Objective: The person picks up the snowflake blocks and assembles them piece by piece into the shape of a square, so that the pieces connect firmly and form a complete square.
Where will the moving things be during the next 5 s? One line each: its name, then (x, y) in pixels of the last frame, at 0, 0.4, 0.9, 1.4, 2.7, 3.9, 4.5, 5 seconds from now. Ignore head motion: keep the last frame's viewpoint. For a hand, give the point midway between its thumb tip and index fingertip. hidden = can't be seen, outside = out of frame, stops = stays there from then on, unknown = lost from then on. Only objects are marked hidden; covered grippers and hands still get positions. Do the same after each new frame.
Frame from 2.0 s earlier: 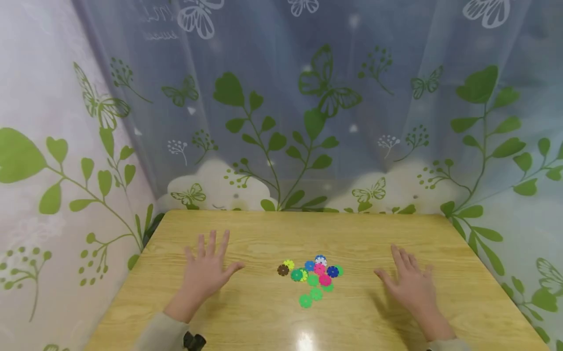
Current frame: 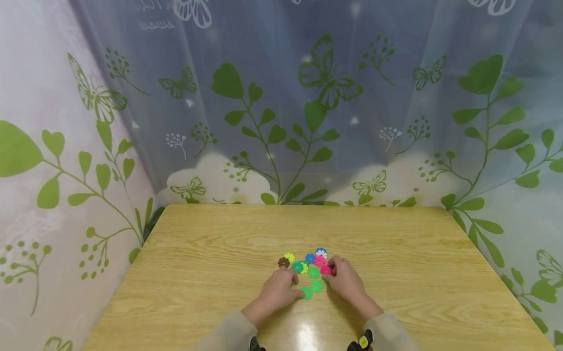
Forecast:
light green snowflake block: (306, 292) (306, 291) (305, 288) (303, 281) (305, 264) (300, 257) (296, 255) (293, 255)
pink snowflake block: (325, 271) (326, 270) (327, 271) (324, 266) (317, 261) (312, 258) (306, 257) (303, 257)
left hand: (301, 284) (303, 284) (303, 283) (301, 271) (302, 255) (302, 250) (297, 248) (295, 248)
right hand: (323, 266) (324, 266) (324, 265) (324, 261) (313, 257) (323, 259) (325, 273) (326, 271)

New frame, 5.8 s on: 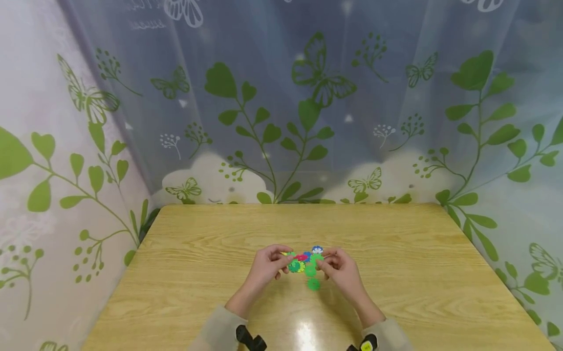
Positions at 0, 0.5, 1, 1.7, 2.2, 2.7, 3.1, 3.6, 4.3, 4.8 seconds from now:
light green snowflake block: (317, 261) (313, 258) (312, 263) (311, 261) (310, 261) (308, 265) stops
right hand: (317, 255) (315, 253) (312, 259) (312, 255) (311, 255) (310, 256) (307, 258) (307, 260) (307, 256) (305, 256)

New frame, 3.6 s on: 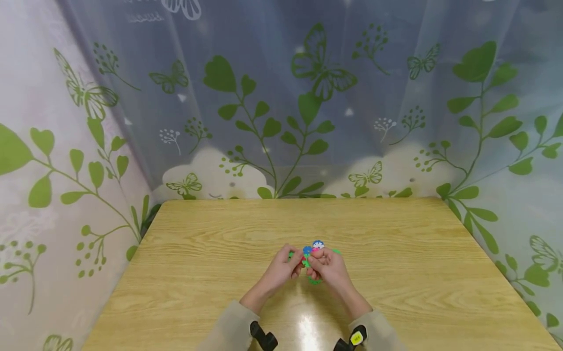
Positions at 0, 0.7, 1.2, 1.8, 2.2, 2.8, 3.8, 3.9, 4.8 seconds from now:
right hand: (308, 255) (307, 250) (305, 250) (303, 253) (303, 254) (302, 254) (303, 245) stops

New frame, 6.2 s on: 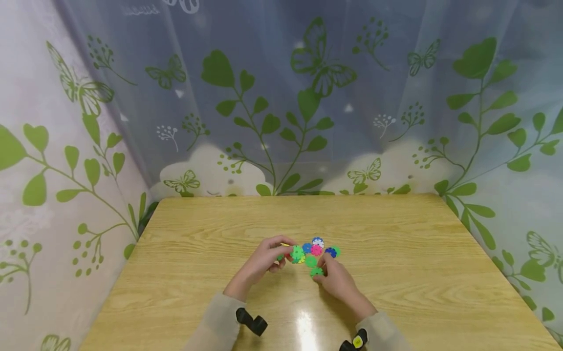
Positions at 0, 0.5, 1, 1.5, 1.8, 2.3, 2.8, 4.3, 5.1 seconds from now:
light green snowflake block: (317, 272) (317, 255) (310, 254) (307, 257) stops
left hand: (295, 243) (296, 243) (297, 244) (300, 246) (299, 247) (300, 249) (303, 251) (301, 257) (298, 251)
right hand: (314, 266) (314, 250) (309, 249) (307, 252) (305, 253) (308, 251) (308, 256) (327, 246) (322, 243)

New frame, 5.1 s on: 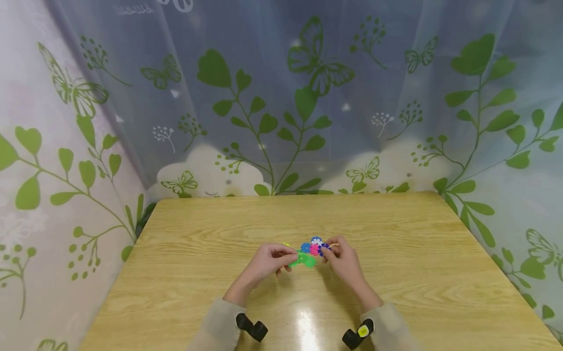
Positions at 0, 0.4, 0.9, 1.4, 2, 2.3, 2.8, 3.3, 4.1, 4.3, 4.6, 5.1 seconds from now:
dark blue snowflake block: (324, 250) (314, 249) (312, 250) (311, 252) (307, 256) (308, 252) (306, 253) (304, 254) (296, 247) stops
green snowflake block: (336, 252) (336, 252) (336, 252) (336, 252) (336, 252) (336, 252) (336, 252) (336, 252) (336, 252) (335, 257) (335, 257) (326, 261)
right hand: (321, 243) (312, 243) (311, 244) (310, 244) (308, 250) (309, 244) (306, 245) (306, 243) (332, 246) (332, 249) (331, 252) (325, 252)

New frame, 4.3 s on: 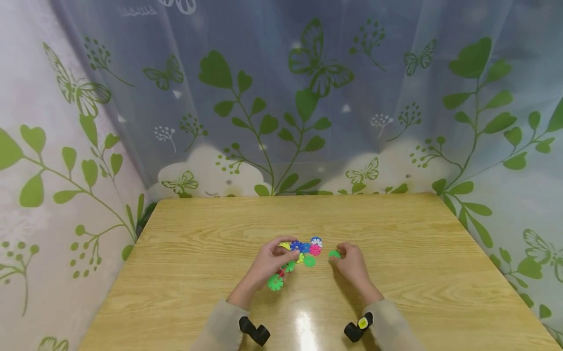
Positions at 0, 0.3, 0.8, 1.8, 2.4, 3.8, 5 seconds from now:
light green snowflake block: (275, 283) (278, 283) (281, 283) (284, 287) (290, 289) (284, 288) (272, 288)
pink snowflake block: (281, 273) (284, 273) (286, 274) (288, 277) (292, 277) (287, 278) (275, 277)
dark blue snowflake block: (296, 246) (294, 245) (295, 245) (296, 247) (297, 246) (292, 247) (279, 244)
green snowflake block: (334, 255) (335, 256) (326, 259) (309, 255) (307, 246) (301, 247) (292, 249)
right hand: (331, 249) (330, 252) (325, 252) (309, 249) (307, 246) (301, 244) (311, 247)

